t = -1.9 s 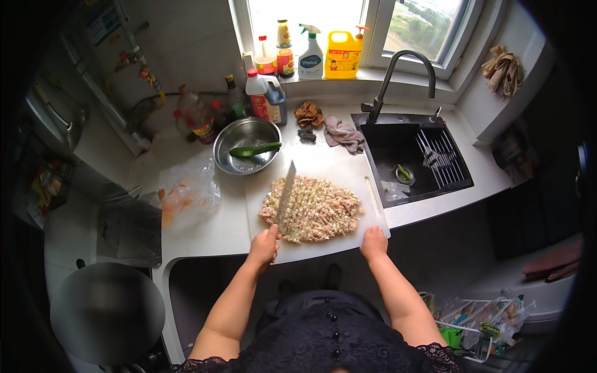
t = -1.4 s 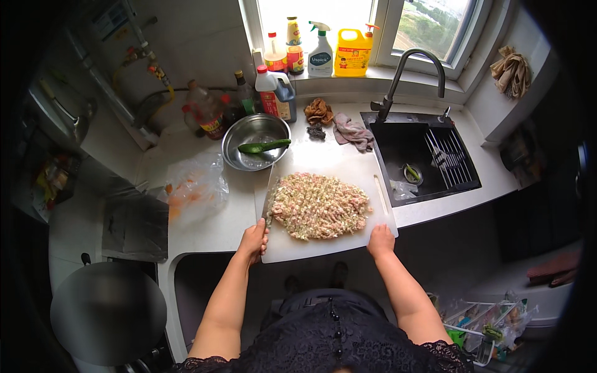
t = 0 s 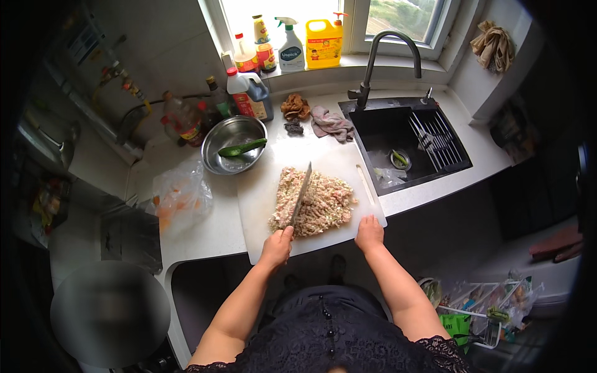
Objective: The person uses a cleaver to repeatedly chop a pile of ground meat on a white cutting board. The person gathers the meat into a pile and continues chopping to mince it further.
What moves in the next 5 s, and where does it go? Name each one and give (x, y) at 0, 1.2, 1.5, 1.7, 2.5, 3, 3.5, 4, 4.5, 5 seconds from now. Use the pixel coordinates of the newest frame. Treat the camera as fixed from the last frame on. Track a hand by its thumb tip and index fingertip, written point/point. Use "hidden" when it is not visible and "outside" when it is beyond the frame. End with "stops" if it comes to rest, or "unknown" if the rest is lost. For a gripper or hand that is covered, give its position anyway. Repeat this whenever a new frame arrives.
steel cleaver: (301, 194) (279, 186) (277, 188) (282, 190) (285, 193) (266, 195) (269, 185) (272, 186) (278, 189) (285, 187)
left hand: (289, 227)/(290, 241) (270, 220)/(274, 233) (270, 223)/(274, 237) (275, 220)/(279, 233) (276, 220)/(280, 234) (263, 223)/(268, 236) (262, 218)/(268, 232) (265, 218)/(270, 232) (272, 220)/(276, 234) (276, 218)/(279, 231)

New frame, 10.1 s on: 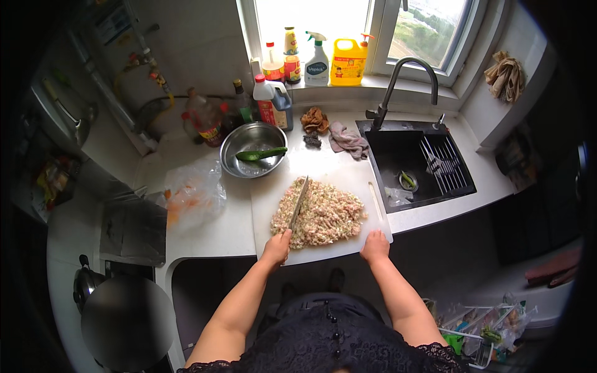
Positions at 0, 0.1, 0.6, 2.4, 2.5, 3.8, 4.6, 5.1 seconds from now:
steel cleaver: (298, 203) (298, 201) (292, 204) (311, 206) (312, 206) (303, 204) stops
left hand: (288, 229)/(290, 243) (289, 229)/(290, 243) (284, 232)/(286, 246) (300, 231)/(300, 244) (299, 231)/(300, 243) (292, 229)/(292, 241) (295, 233)/(297, 246) (294, 237)/(297, 249)

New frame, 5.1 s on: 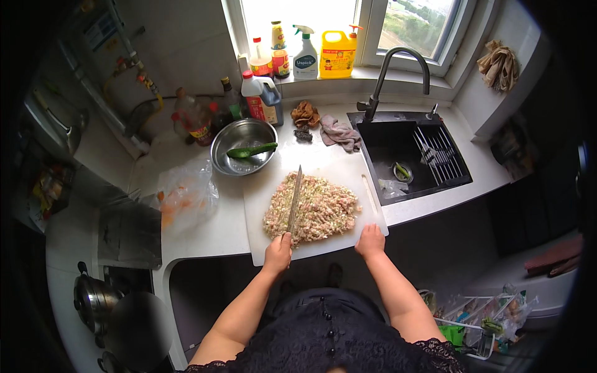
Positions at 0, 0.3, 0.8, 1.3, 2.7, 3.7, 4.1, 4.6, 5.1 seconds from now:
steel cleaver: (295, 200) (291, 202) (281, 199) (285, 199) (316, 196) (305, 199) stops
left hand: (288, 234)/(291, 246) (286, 233)/(289, 245) (278, 234)/(282, 246) (282, 233)/(288, 246) (304, 225)/(305, 242) (295, 225)/(297, 240) stops

